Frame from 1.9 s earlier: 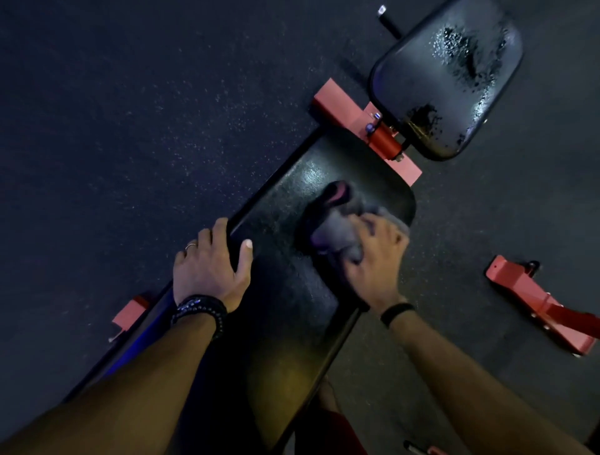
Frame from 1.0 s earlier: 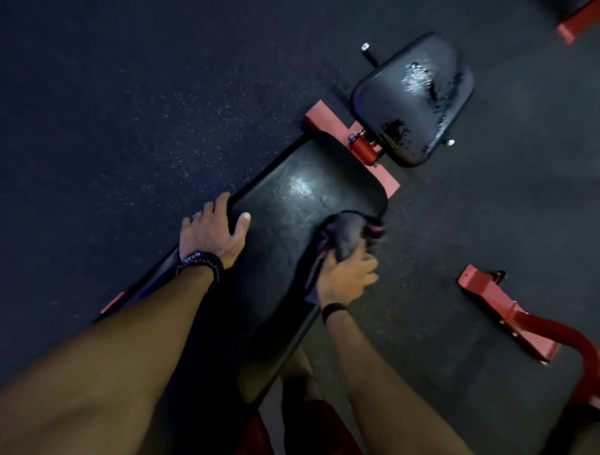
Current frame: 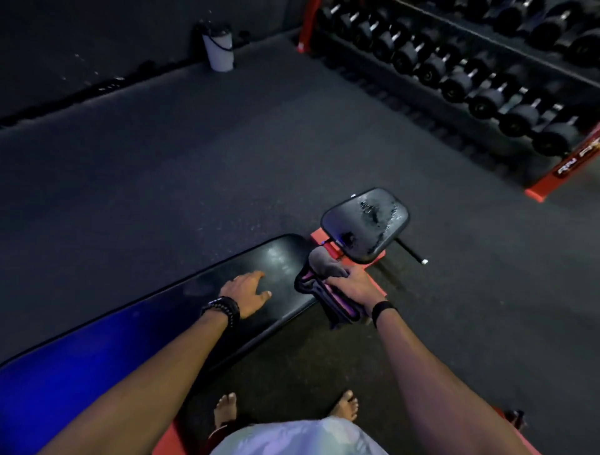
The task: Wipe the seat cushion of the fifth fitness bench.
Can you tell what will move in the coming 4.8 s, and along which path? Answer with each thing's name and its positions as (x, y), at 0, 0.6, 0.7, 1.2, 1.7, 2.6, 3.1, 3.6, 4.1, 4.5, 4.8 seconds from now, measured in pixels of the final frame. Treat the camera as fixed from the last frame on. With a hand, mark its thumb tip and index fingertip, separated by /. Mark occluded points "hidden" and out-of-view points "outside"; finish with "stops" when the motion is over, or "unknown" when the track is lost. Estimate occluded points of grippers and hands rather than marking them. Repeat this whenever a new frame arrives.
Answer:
grey and pink towel: (328, 281) (414, 223) (414, 210) (381, 196) (403, 184) (369, 208) (332, 232) (325, 231) (330, 224) (335, 219) (362, 201)
left hand: (270, 291)/(262, 272) (345, 248)/(327, 229) (354, 240)/(334, 226) (376, 231)/(354, 229) (437, 225)/(428, 234) (399, 222)/(398, 238) (372, 247)/(381, 259) stops
right hand: (328, 282)/(327, 272) (414, 223)/(409, 214) (413, 210)/(407, 194) (394, 201)/(372, 191) (431, 186)/(411, 189) (380, 205)/(352, 209) (338, 241)/(320, 240) (329, 234)/(311, 235) (336, 229)/(313, 225) (343, 229)/(327, 225) (369, 207)/(355, 208)

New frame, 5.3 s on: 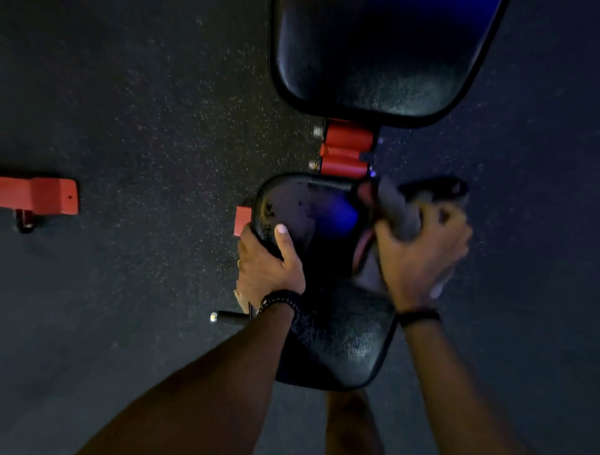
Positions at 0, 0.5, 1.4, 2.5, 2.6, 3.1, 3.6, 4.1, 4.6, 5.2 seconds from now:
grey and pink towel: (405, 235) (377, 198) (272, 212) (269, 336) (287, 366) (295, 367) (383, 328) (393, 288) (326, 187) (316, 294)
left hand: (279, 226)/(248, 225) (277, 226)/(249, 223) (175, 240)/(185, 214) (169, 266)/(185, 244) (171, 269)/(188, 247) (197, 277)/(218, 273) (252, 259)/(257, 253) (252, 260)/(259, 256) (252, 260)/(261, 262) (224, 283)/(234, 270)
right hand: (382, 223)/(411, 208) (345, 181)/(376, 167) (232, 218)/(243, 191) (249, 372)/(243, 341) (309, 397)/(278, 381) (295, 397)/(270, 374) (365, 333)/(401, 309) (378, 288)/(407, 266) (283, 167)/(307, 145) (279, 310)/(296, 278)

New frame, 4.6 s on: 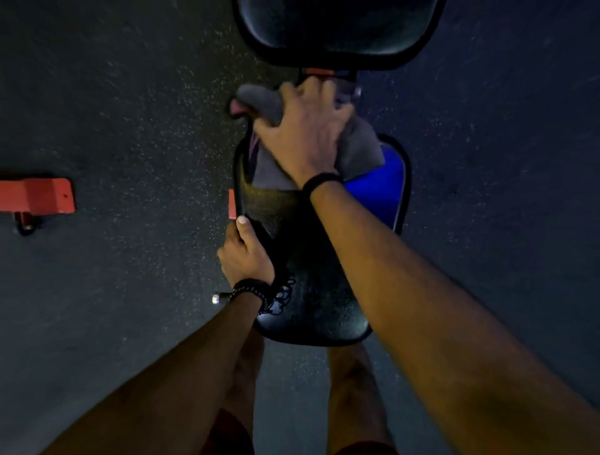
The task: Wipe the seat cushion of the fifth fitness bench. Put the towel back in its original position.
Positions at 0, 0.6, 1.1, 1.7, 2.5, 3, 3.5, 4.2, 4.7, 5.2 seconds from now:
grey and pink towel: (305, 139) (303, 245) (356, 315) (386, 201) (365, 286) (374, 269) (377, 280) (241, 337) outside hidden
left hand: (236, 217)/(249, 225) (213, 246)/(223, 236) (154, 237)/(183, 226) (234, 215)/(241, 219) (266, 205)/(230, 187) (267, 205)/(231, 185) (268, 205)/(231, 187) (181, 240)/(184, 222) unknown
right hand: (258, 120)/(281, 97) (267, 264)/(281, 231) (325, 328)/(330, 299) (360, 180)/(389, 172) (340, 278)/(365, 255) (368, 263)/(394, 248) (368, 276)/(393, 261) (231, 328)/(259, 320) unknown

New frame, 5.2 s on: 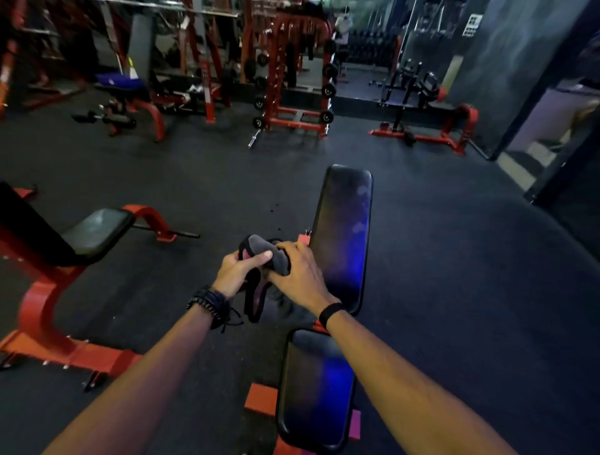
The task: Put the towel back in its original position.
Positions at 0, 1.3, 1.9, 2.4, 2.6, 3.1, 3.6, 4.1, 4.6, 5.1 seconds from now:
grey and pink towel: (265, 277) (32, 264) (93, 189) (141, 121) (153, 99) (191, 78) (167, 54) (130, 39) (105, 26) (89, 29)
left hand: (272, 255)/(267, 254) outside (63, 168)/(56, 164) (120, 110)/(121, 103) (138, 95)/(134, 89) (179, 74)/(183, 74) (160, 49)/(159, 45) (123, 32)/(122, 31) (98, 19)/(94, 17) (81, 22)/(76, 21)
right hand: (264, 271)/(275, 248) (96, 235)/(104, 216) (105, 150)/(101, 142) (167, 105)/(156, 95) (177, 86)/(161, 76) (204, 67)/(193, 60) (175, 49)/(170, 40) (135, 33)/(135, 28) (109, 20)/(108, 15) (94, 22)/(97, 20)

